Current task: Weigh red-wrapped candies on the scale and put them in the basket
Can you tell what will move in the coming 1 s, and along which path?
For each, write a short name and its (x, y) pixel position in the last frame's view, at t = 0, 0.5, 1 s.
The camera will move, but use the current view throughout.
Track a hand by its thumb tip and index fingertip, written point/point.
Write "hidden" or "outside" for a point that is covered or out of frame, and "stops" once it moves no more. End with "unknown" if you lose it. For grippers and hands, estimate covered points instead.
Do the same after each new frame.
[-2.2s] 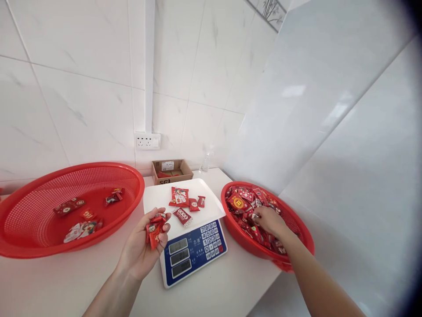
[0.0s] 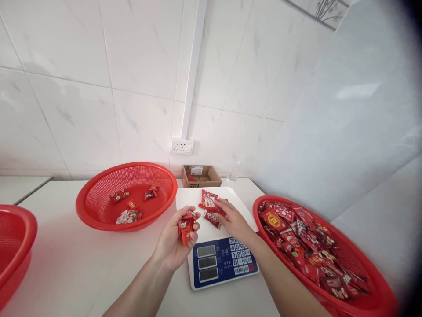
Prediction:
small orange-red candy: (186, 232) (240, 283) hidden
left hand: (188, 208)/(191, 208) (253, 291)/(253, 285) outside

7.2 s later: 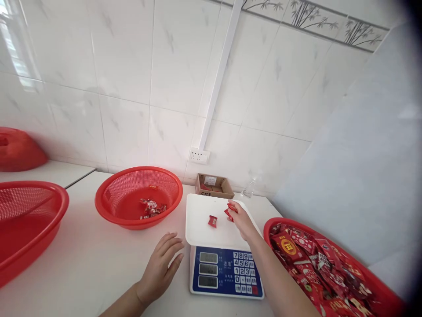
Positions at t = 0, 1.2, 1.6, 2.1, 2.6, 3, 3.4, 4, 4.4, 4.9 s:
red candy packet with gold emblem: (288, 246) (288, 246) (288, 246) (288, 246) (288, 246) (288, 246) (284, 241) (278, 211) (232, 212) (227, 206)
small orange-red candy: (232, 207) (219, 209) (219, 209) (219, 209) (219, 209) (219, 209) (219, 209) (219, 209) (219, 209) (212, 203)
small red candy with pale label: (229, 215) (228, 221) (232, 228) (237, 237) (237, 237) (237, 237) (237, 237) (237, 237) (237, 237) (231, 228)
right hand: (230, 208)/(228, 201) (221, 225)/(219, 211) (214, 219)/(214, 206) (230, 220)/(226, 212) (257, 218)/(252, 210) (315, 261)/(311, 251) (291, 250)/(294, 241) (283, 217)/(285, 213) (232, 227)/(231, 214) (204, 218)/(210, 204)

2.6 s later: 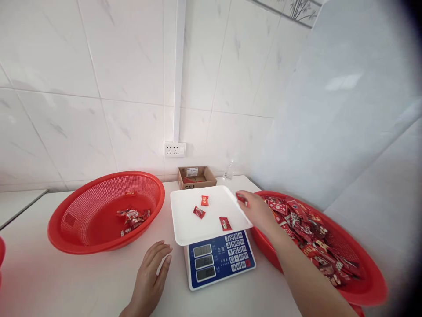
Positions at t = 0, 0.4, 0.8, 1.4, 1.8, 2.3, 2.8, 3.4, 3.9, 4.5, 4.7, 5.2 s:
red candy packet with gold emblem: (268, 215) (268, 215) (265, 213) (257, 189) (217, 201) (211, 196) stops
small orange-red candy: (204, 200) (204, 200) (204, 200) (204, 200) (204, 200) (197, 197) (195, 193) stops
small red candy with pale label: (226, 224) (226, 224) (226, 224) (226, 224) (226, 224) (219, 217) (213, 209) stops
red candy packet with white dots: (277, 206) (277, 206) (277, 206) (277, 206) (277, 206) (277, 206) (277, 206) (273, 207) (270, 207) (226, 208) stops
right hand: (240, 200)/(235, 194) (291, 223)/(287, 215) (271, 219)/(272, 210) (262, 194)/(263, 189) (219, 215)/(216, 203) (191, 215)/(195, 198) (206, 207)/(205, 192) (278, 220)/(271, 213) (274, 214)/(266, 201) (241, 205)/(236, 192) (267, 220)/(262, 210) (268, 223)/(260, 215)

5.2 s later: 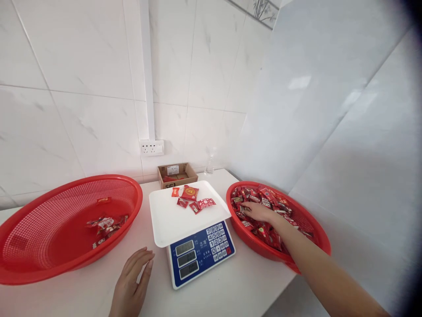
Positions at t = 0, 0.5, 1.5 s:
small orange-red candy: (175, 191) (175, 191) (170, 204)
red candy packet with white label: hidden (239, 196) (170, 225)
right hand: (244, 211)/(238, 204) (235, 197)/(236, 191) (168, 211)/(168, 203)

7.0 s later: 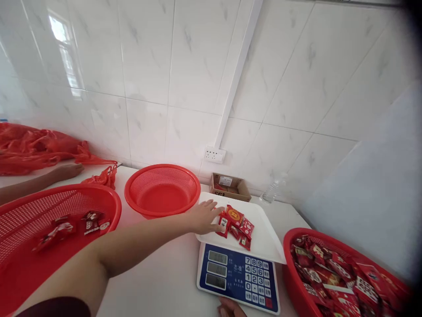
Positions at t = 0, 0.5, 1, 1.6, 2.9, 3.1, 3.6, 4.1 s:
red candy packet with gold emblem: (233, 214) (233, 214) (233, 214) (230, 217) (229, 212) (231, 211) (231, 211) (228, 205)
small red candy with pale label: (245, 242) (245, 242) (245, 242) (245, 242) (245, 242) (244, 235) (251, 216) hidden
red candy packet with white label: (223, 226) hidden hidden (170, 210) stops
left hand: (224, 229)/(224, 208) (214, 220)/(230, 214) (180, 215)/(185, 201) (148, 283)/(162, 257) (177, 260)/(185, 258) (180, 265)/(188, 264) (181, 263)/(188, 262) unknown

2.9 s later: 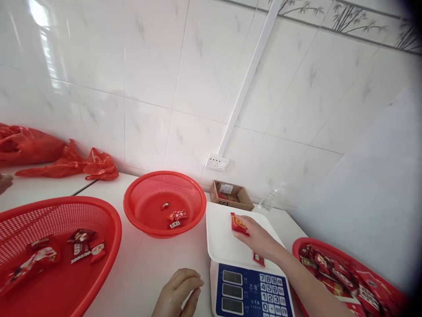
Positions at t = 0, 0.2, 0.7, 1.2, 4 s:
red candy packet with gold emblem: (239, 225) (239, 223) (239, 223) (235, 216) (182, 207)
small red candy with pale label: (258, 259) (258, 250) (261, 229) hidden hidden
left hand: (195, 289)/(205, 287) (201, 297)/(210, 296) (199, 293)/(208, 292) unknown
right hand: (234, 230)/(233, 215) (251, 248)/(251, 236) (259, 232)/(254, 223) (235, 220)/(231, 216) (282, 245)/(278, 234)

